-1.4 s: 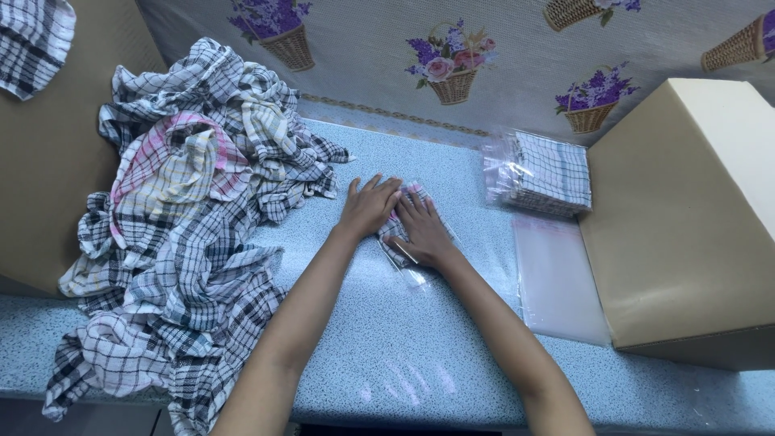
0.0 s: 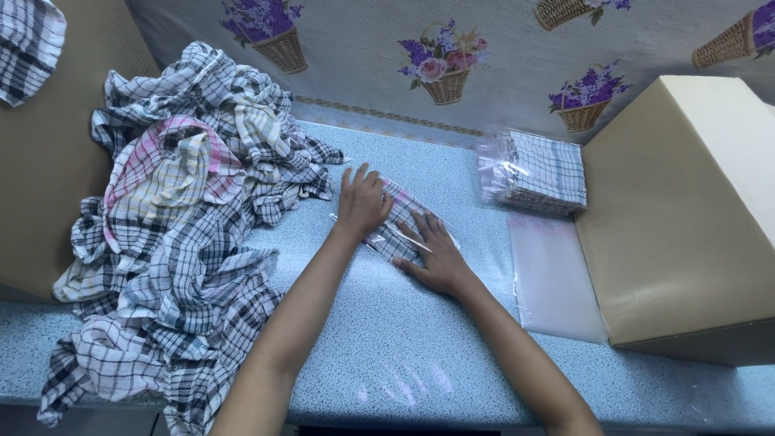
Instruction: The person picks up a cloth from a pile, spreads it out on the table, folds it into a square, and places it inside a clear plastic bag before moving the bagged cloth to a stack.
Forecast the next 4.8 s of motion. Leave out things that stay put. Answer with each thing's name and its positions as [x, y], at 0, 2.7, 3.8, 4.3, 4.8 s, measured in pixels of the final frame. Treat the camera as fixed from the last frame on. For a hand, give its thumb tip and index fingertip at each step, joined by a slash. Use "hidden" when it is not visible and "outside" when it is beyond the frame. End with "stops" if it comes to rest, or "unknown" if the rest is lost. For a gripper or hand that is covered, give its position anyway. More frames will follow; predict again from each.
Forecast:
pink-striped plaid cloth in clear plastic bag: [396, 224] [394, 218] [393, 201] [390, 186] [390, 193]
left hand: [392, 194]/[385, 187] [419, 210]/[408, 186] unknown
right hand: [389, 264]/[396, 222] [447, 394]/[452, 409] [435, 212]/[416, 186] [418, 186]/[431, 183] [407, 188]/[405, 158]

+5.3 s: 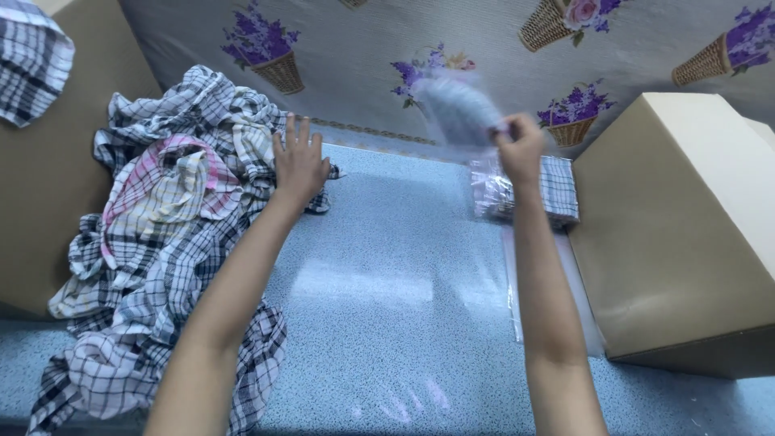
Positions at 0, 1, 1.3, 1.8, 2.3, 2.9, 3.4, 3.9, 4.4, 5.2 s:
pink-striped plaid cloth in clear plastic bag: [458, 111] [529, 177] stops
white cloth with yellow and black checks: [252, 150] [252, 150] [252, 150] [252, 150] [263, 151] [324, 189] [336, 193] [395, 198] [404, 204] [391, 211]
left hand: [325, 160]/[317, 139] [320, 179]/[312, 170] [320, 179]/[314, 172] [317, 146]/[316, 142] [247, 139]/[240, 127] [404, 206]/[411, 195] [396, 201]/[407, 194] [318, 166]/[319, 156] [357, 147]/[361, 161] [352, 177]/[352, 176]
right hand: [494, 132]/[496, 126] [549, 189]/[551, 167] [530, 175]/[552, 168] [413, 206]/[433, 182] [403, 213]/[416, 199] [418, 217]/[427, 186] [430, 206]/[428, 203] [496, 201]/[494, 197] [480, 199]/[478, 195] [453, 198]/[447, 210]

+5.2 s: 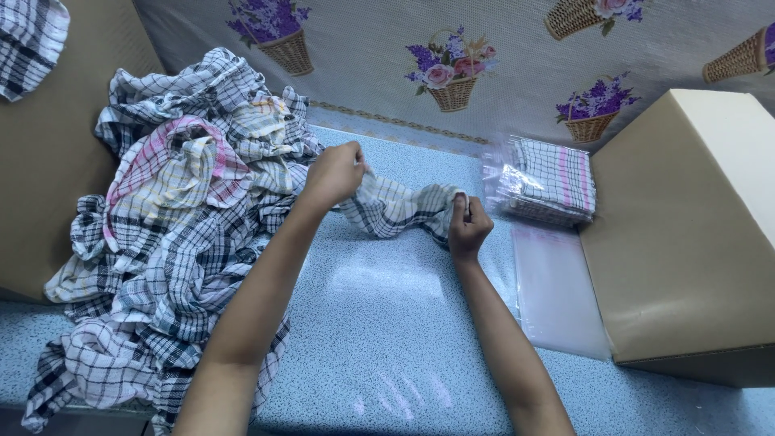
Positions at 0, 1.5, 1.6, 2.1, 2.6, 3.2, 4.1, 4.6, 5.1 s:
white cloth with yellow and black checks: [400, 207] [409, 204] [406, 199] [404, 203] [406, 221] [397, 177] [438, 207] [409, 236] [428, 197]
left hand: [361, 171]/[361, 170] [407, 189]/[423, 180] [400, 174]/[409, 168] [396, 144]/[399, 142] [430, 164]/[434, 173] [333, 110]/[343, 92] [327, 147]/[326, 157] [358, 124]/[359, 128] [343, 203]/[351, 204]
right hand: [463, 195]/[456, 208] [438, 211]/[440, 194] [450, 202]/[450, 192] [440, 196]/[461, 183] [418, 215]/[418, 209] [484, 191]/[489, 165] [581, 197]/[577, 200] [544, 179]/[542, 180] [543, 235]/[537, 235]

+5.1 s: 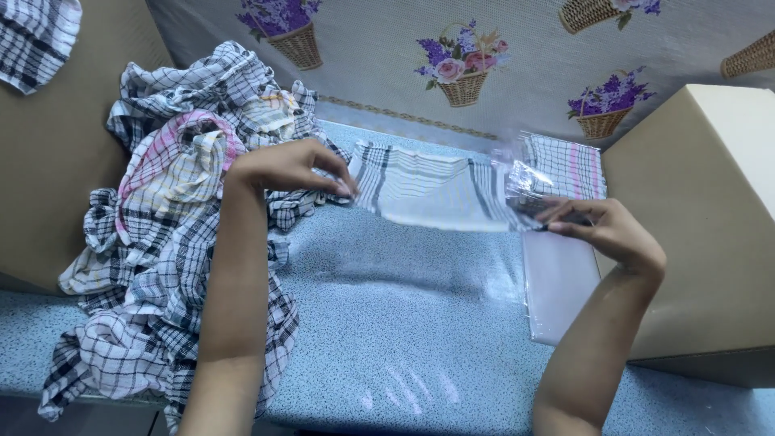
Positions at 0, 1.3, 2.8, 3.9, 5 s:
white cloth with yellow and black checks: [434, 190] [423, 256] [413, 219] [424, 201] [430, 196]
left hand: [349, 195]/[357, 196] [363, 203]/[372, 198] [349, 170]/[353, 168] [342, 164]/[341, 158] [341, 162]/[343, 153]
right hand: [550, 229]/[543, 229] [483, 244]/[482, 240] [494, 221]/[492, 214] [522, 196]/[529, 193] [533, 191]/[539, 183]

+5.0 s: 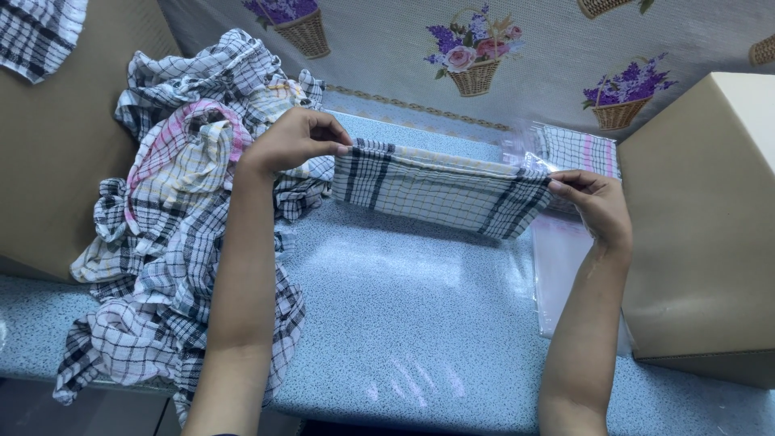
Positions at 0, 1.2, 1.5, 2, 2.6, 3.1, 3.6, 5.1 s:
white cloth with yellow and black checks: [438, 190] [443, 198] [446, 205] [438, 207] [435, 204] [441, 207] [421, 233] [433, 201]
left hand: [347, 155]/[350, 146] [348, 153]/[350, 144] [345, 161]/[349, 150] [340, 166]/[352, 159] [347, 153]/[342, 156] [340, 155]/[345, 151] [338, 175]/[341, 175] [343, 138]/[349, 143]
right hand: [545, 186]/[552, 177] [564, 195]/[567, 184] [576, 198]/[575, 189] [547, 200]/[551, 188] [543, 198]/[547, 195] [553, 206]/[555, 205] [528, 217]/[522, 208] [552, 193]/[549, 188]

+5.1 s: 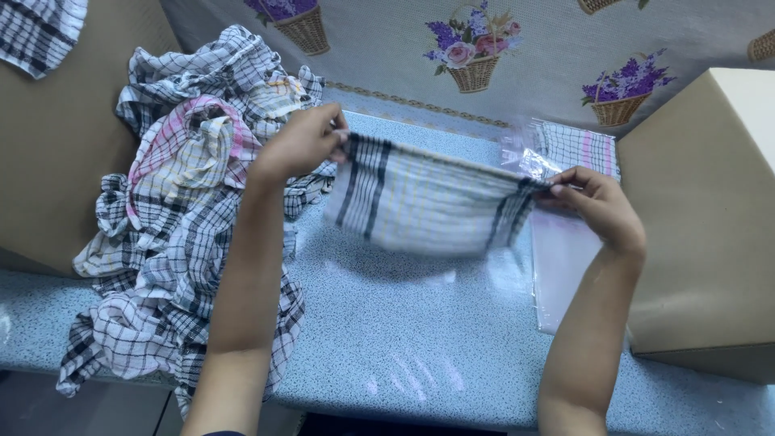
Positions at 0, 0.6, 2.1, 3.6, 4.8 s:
white cloth with yellow and black checks: [434, 201] [425, 200] [432, 222] [430, 217] [408, 213]
left hand: [343, 139]/[349, 144] [341, 203]/[345, 197] [426, 210]/[414, 180] [425, 201]/[410, 176] [415, 225]/[386, 200]
right hand: [552, 193]/[550, 187] [509, 238]/[504, 231] [488, 218]/[498, 196] [426, 224]/[438, 200] [452, 209]/[471, 198]

